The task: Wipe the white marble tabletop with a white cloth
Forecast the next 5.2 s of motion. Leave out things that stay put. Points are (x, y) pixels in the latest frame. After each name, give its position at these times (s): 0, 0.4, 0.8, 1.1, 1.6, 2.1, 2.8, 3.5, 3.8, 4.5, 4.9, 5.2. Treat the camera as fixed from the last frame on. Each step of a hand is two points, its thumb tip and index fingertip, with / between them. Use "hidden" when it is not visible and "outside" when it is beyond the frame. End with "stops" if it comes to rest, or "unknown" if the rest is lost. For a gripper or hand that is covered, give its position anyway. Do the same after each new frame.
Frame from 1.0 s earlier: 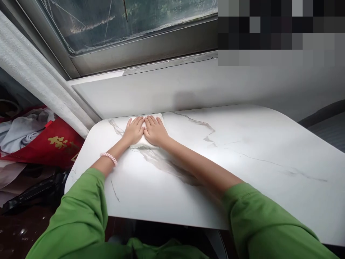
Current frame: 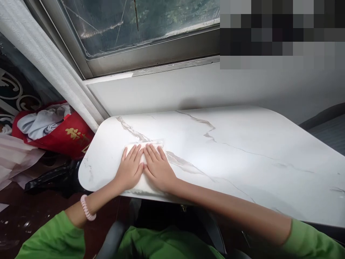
white cloth: (144, 169) (138, 164) (134, 129) (134, 123) (131, 137) (120, 176) (113, 136) (106, 139) (98, 170) (111, 139) (118, 125) (118, 128)
left hand: (142, 163)/(145, 150) (135, 159)/(138, 147) (132, 125)/(134, 119) (132, 118)/(135, 113) (128, 132)/(132, 125) (117, 169)/(121, 156) (111, 131)/(114, 125) (106, 136)/(109, 129) (96, 164)/(99, 152) (108, 135)/(111, 128) (116, 120)/(119, 116) (116, 125)/(118, 119)
right hand: (143, 165)/(142, 149) (137, 161)/(136, 146) (133, 126)/(134, 118) (134, 119)/(135, 112) (129, 133)/(131, 124) (117, 172)/(119, 156) (110, 134)/(113, 124) (105, 138)/(108, 129) (93, 168)/(98, 152) (109, 131)/(110, 126) (118, 118)/(118, 115) (118, 123)/(118, 118)

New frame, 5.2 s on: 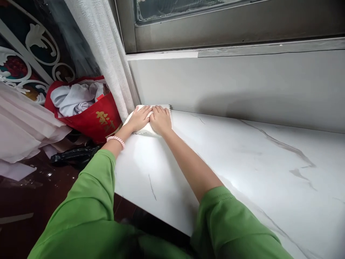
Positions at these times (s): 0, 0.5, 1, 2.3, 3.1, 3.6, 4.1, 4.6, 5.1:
white cloth: (150, 120) (148, 169) (155, 190) (191, 155) (204, 201) (202, 142) (206, 124) (214, 154) (247, 240)
left hand: (148, 117)/(152, 109) (147, 160)/(149, 145) (153, 187)/(156, 166) (192, 150)/(192, 136) (206, 190)/(204, 169) (202, 137)/(206, 126) (209, 120)/(211, 111) (218, 146)/(220, 133) (251, 230)/(251, 199)
right hand: (152, 114)/(152, 108) (151, 159)/(148, 144) (155, 187)/(153, 163) (197, 151)/(193, 136) (214, 193)/(203, 170) (210, 136)/(206, 123) (216, 119)/(211, 108) (225, 146)/(220, 130) (259, 233)/(246, 195)

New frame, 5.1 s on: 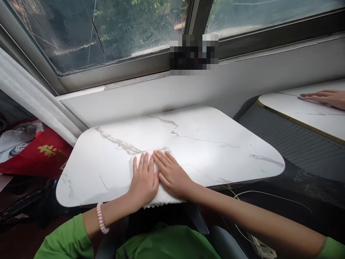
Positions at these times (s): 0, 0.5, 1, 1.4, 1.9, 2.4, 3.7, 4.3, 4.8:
white cloth: (157, 179) (152, 151) (150, 126) (152, 127) (169, 160) (171, 164) (178, 167) (184, 146) (176, 120)
left hand: (155, 173)/(153, 157) (149, 145)/(148, 135) (148, 122)/(148, 117) (150, 124)/(150, 118) (168, 153)/(164, 141) (171, 156)/(167, 143) (177, 157)/(173, 144) (183, 140)/(180, 129) (175, 115)/(175, 109)
right hand: (158, 171)/(151, 156) (152, 143)/(147, 135) (151, 122)/(147, 116) (152, 123)/(150, 117) (169, 153)/(163, 141) (172, 154)/(164, 142) (179, 156)/(171, 143) (185, 139)/(178, 129) (177, 114)/(172, 112)

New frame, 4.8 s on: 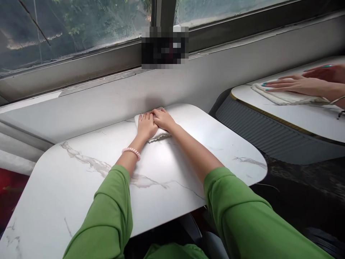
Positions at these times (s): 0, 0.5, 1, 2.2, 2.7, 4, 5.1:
white cloth: (155, 125) (159, 126) (205, 171) (170, 119) (213, 152) (190, 114) (234, 167)
left hand: (154, 121)/(153, 114) (158, 122)/(155, 115) (209, 164)/(194, 145) (170, 114)/(166, 108) (218, 146)/(203, 131) (190, 109)/(185, 103) (244, 164)/(229, 144)
right hand: (155, 119)/(150, 117) (159, 120)/(152, 116) (205, 159)/(187, 144) (170, 113)/(162, 108) (213, 142)/(197, 130) (190, 108)/(181, 103) (241, 159)/(222, 142)

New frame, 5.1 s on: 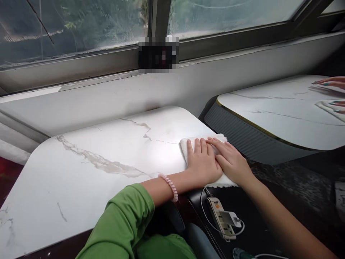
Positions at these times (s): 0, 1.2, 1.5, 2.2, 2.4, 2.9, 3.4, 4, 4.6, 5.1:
white cloth: (211, 160) (160, 125) (173, 157) (168, 167) (151, 153) (134, 127) (134, 129) (147, 170) (145, 181) (113, 139)
left hand: (218, 157)/(208, 141) (159, 122)/(157, 114) (176, 153)/(170, 139) (170, 164)/(165, 147) (150, 147)/(149, 137) (131, 120)/(132, 116) (132, 125)/(132, 119) (146, 164)/(144, 151) (145, 176)/(144, 160) (110, 135)/(112, 128)
right hand: (217, 154)/(204, 140) (161, 121)/(155, 114) (176, 151)/(166, 137) (169, 158)/(160, 144) (151, 143)/(145, 135) (134, 120)/(131, 115) (135, 123)/(131, 118) (148, 162)/(140, 149) (147, 172)/(139, 157) (113, 134)/(111, 127)

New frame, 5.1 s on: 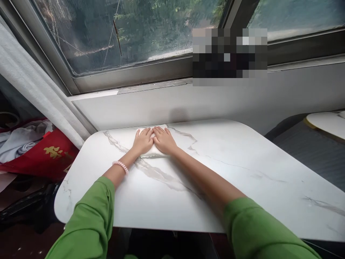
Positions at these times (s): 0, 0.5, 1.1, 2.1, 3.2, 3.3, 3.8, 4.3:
white cloth: (154, 142) (151, 134) (159, 169) (137, 154) (135, 150) (134, 158) (136, 204) (134, 197)
left hand: (152, 137)/(154, 131) (149, 129)/(151, 124) (157, 162)/(158, 151) (134, 147)/(136, 141) (132, 145)/(134, 139) (132, 150)/(135, 144) (131, 192)/(135, 176) (129, 186)/(132, 173)
right hand: (156, 136)/(153, 129) (153, 129)/(151, 123) (161, 160)/(158, 149) (138, 147)/(136, 139) (134, 145)/(135, 137) (134, 152)/(135, 142) (133, 196)/(130, 173) (131, 189)/(128, 170)

